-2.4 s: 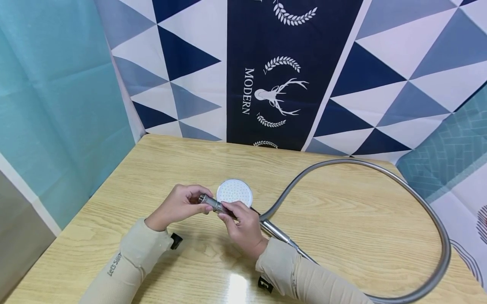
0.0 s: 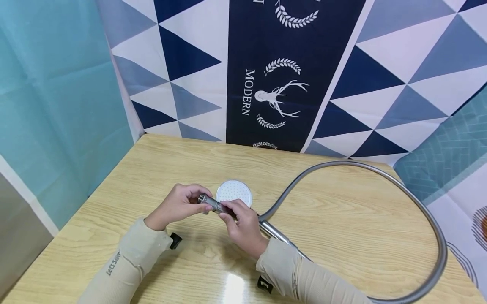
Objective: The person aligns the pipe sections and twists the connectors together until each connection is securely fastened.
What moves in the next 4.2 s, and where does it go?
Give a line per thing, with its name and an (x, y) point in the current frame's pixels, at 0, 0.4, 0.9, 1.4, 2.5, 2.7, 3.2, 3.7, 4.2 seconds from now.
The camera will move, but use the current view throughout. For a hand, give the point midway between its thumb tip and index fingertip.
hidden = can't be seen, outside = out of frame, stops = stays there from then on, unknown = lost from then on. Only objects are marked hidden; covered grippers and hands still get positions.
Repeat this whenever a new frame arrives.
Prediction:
gray metal valve connector: (206, 200) (206, 200) (207, 200) (208, 200) (209, 202) (206, 199) (194, 187) (188, 188) hidden
gray flexible shower hose: (403, 189) (404, 189) (405, 189) (408, 190) (415, 192) (416, 194) (404, 192) (392, 188) hidden
left hand: (220, 205) (220, 204) (221, 204) (222, 204) (223, 206) (219, 203) (208, 192) (200, 190) unknown
right hand: (227, 209) (227, 210) (227, 208) (229, 209) (226, 211) (225, 207) (228, 192) (213, 180) unknown

